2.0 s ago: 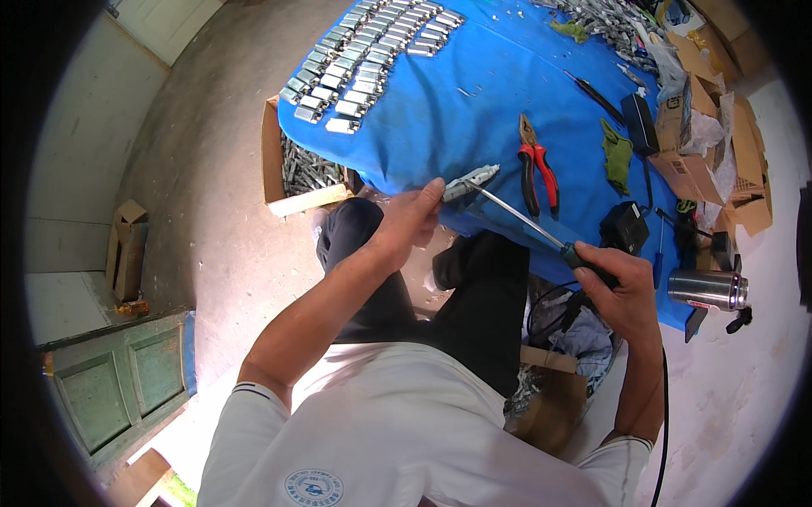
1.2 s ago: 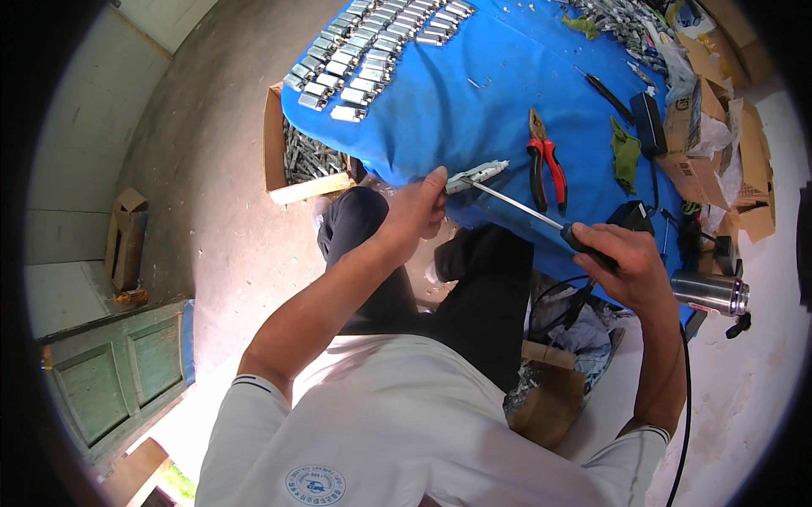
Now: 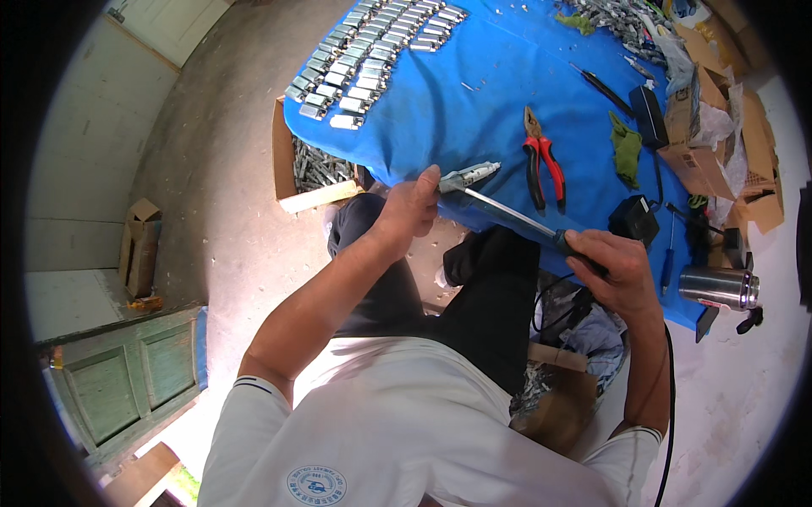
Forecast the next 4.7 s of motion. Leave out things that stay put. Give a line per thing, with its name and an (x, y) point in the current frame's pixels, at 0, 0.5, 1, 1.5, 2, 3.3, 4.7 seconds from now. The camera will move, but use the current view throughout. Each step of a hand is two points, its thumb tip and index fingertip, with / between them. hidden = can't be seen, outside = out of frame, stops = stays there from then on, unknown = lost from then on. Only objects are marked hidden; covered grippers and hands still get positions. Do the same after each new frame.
green-handled screwdriver: (548, 233) (558, 226) (555, 225) (546, 223) (559, 229) (546, 243) (544, 260)
grey metal hinge with white insert: (461, 179) (464, 186) (463, 183) (463, 181) (477, 189) (472, 191) (469, 195)
left hand: (437, 166)/(413, 200) (439, 172)/(413, 202) (440, 170)/(418, 201) (445, 170)/(427, 202) (455, 177)/(436, 208) (452, 178)/(439, 214) (410, 174)/(422, 219)
right hand: (575, 262)/(573, 235) (589, 254)/(583, 227) (585, 253)/(580, 227) (574, 254)/(571, 227) (587, 258)/(582, 229) (574, 263)/(566, 247) (567, 288)/(563, 265)

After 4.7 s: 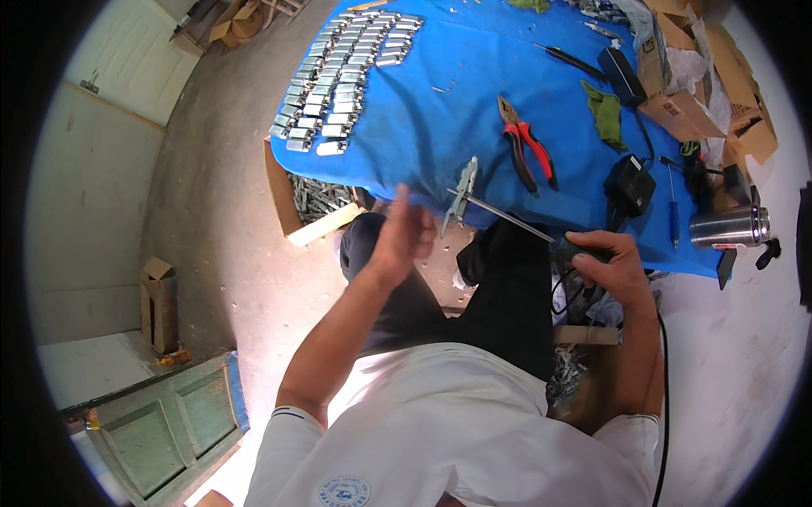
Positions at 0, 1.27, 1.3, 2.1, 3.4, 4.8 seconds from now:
green-handled screwdriver: (548, 240) (543, 304) (543, 304) (526, 299) (489, 312) (566, 178)
grey metal hinge with white insert: (462, 193) (442, 312) (442, 312) (423, 286) (407, 264) (384, 270)
left hand: (402, 185)/(423, 225) (447, 266)/(442, 295) (445, 265)/(441, 293) (418, 226)/(418, 255) (406, 210)/(407, 241) (381, 226)/(381, 254)
right hand: (576, 262)/(568, 240) (579, 312)/(564, 290) (579, 311)/(564, 290) (558, 315)/(547, 291) (510, 335)/(509, 314) (574, 218)/(584, 191)

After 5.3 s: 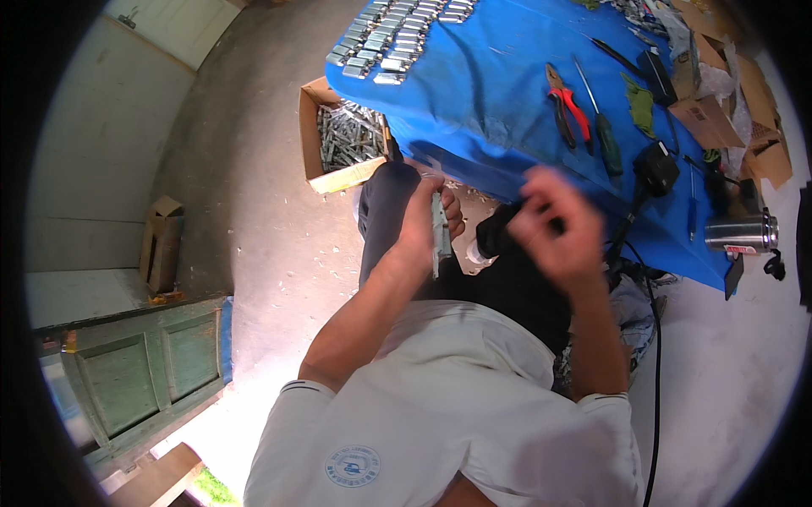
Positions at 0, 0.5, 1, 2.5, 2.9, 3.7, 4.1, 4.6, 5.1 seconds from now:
grey metal hinge with white insert: (439, 226) (475, 255) (485, 277) (495, 290) (469, 277) (491, 292) stops
small grey metal bracket: hidden hidden (505, 305) (520, 289) (542, 297) hidden hidden hidden hidden
left hand: (439, 177)/(438, 203) (463, 204)/(473, 237) (479, 224)/(488, 256) (490, 271)/(481, 310) (464, 254)/(459, 300) (489, 268)/(481, 310) (489, 267)/(490, 310) (488, 269)/(490, 298) (485, 268)/(484, 292)
right hand: (521, 225)/(538, 178) (475, 286)/(485, 265) (492, 308)/(500, 289) (526, 307)/(522, 279) (545, 315)/(542, 287) (543, 302)/(543, 285) (511, 286)/(508, 279) (512, 294)/(511, 287) (509, 302)/(512, 290)

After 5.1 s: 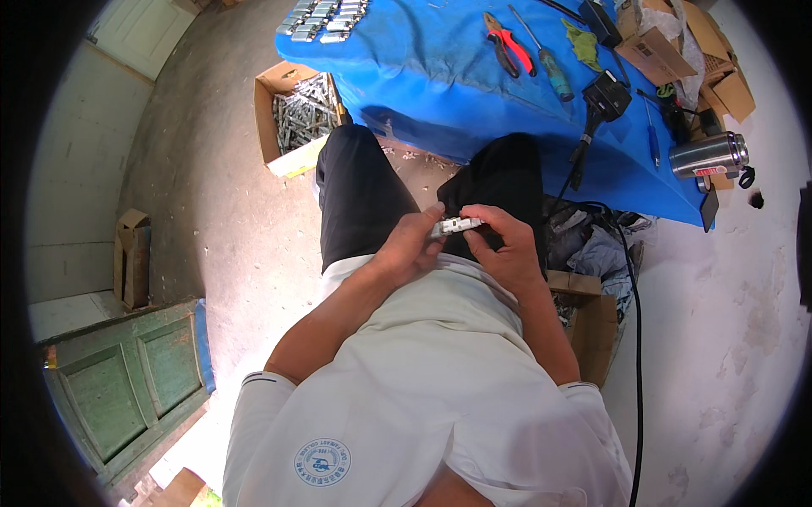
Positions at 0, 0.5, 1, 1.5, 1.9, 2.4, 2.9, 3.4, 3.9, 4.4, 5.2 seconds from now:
grey metal hinge with white insert: (452, 226) (454, 230) (458, 235) (457, 231) (457, 216) (453, 218) (460, 205) (461, 207) (454, 215) (451, 215) (468, 222)
left hand: (439, 205)/(442, 231) (446, 208)/(444, 240) (452, 216)/(452, 246) (449, 220)/(446, 249) (449, 199)/(445, 224) (448, 211)/(443, 232) (447, 193)/(449, 216) (448, 191)/(449, 222) (439, 197)/(439, 225) (438, 201)/(441, 226) (453, 207)/(448, 228)
right hand: (469, 234)/(470, 219) (464, 239)/(471, 218) (468, 244)/(470, 225) (462, 241)/(469, 237) (459, 226)/(470, 231) (460, 226)/(460, 221) (461, 215)/(465, 209) (466, 216)/(467, 206) (463, 227)/(463, 221) (461, 225)/(457, 220) (476, 233)/(483, 219)

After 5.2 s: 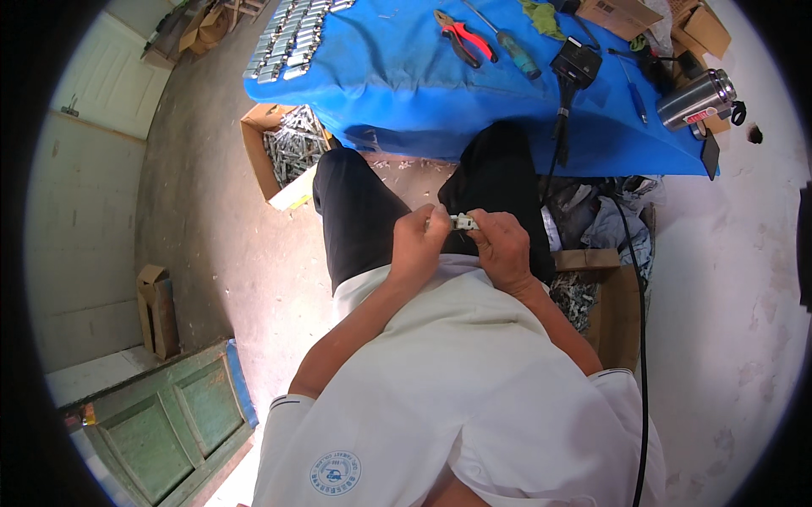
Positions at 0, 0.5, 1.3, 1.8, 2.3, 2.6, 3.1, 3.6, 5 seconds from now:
grey metal hinge with white insert: (459, 222) (458, 232) (451, 240) (445, 242) (453, 226) (452, 211) (446, 230) (448, 247) (464, 282)
left hand: (441, 211)/(442, 231) (446, 220)/(445, 242) (434, 220)/(439, 246) (430, 215)/(438, 243) (436, 205)/(443, 231) (434, 196)/(437, 216) (427, 211)/(430, 233) (438, 221)/(444, 240) (458, 292)/(452, 282)
right hand: (470, 232)/(473, 216) (475, 240)/(472, 222) (463, 247)/(469, 253) (449, 253)/(459, 254) (456, 235)/(459, 244) (454, 219)/(455, 231) (449, 241)/(455, 231) (448, 260)/(460, 248) (476, 294)/(487, 290)

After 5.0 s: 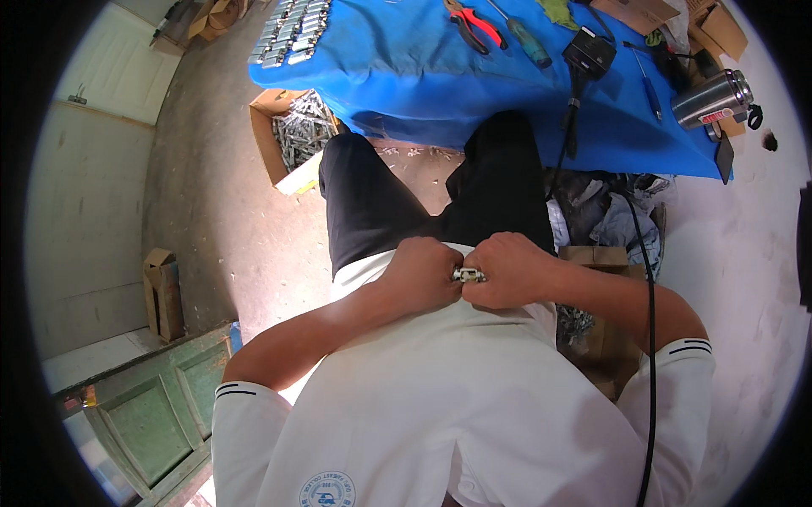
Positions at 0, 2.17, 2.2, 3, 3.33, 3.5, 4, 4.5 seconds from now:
grey metal hinge with white insert: (466, 274) (469, 289) (470, 289) (463, 323) (465, 333) (466, 334) (469, 332) (485, 288)
left hand: (459, 284)/(454, 274) (456, 293)/(456, 284) (457, 294)/(456, 284) (452, 331)/(446, 321) (455, 337)/(450, 331) (454, 340)/(447, 329) (460, 341)/(451, 331) (482, 309)/(468, 311)
right hand: (476, 288)/(488, 283) (475, 306)/(490, 300) (476, 305)/(491, 299) (471, 338)/(485, 323) (473, 345)/(487, 330) (474, 346)/(488, 333) (480, 345)/(491, 333) (498, 308)/(505, 297)

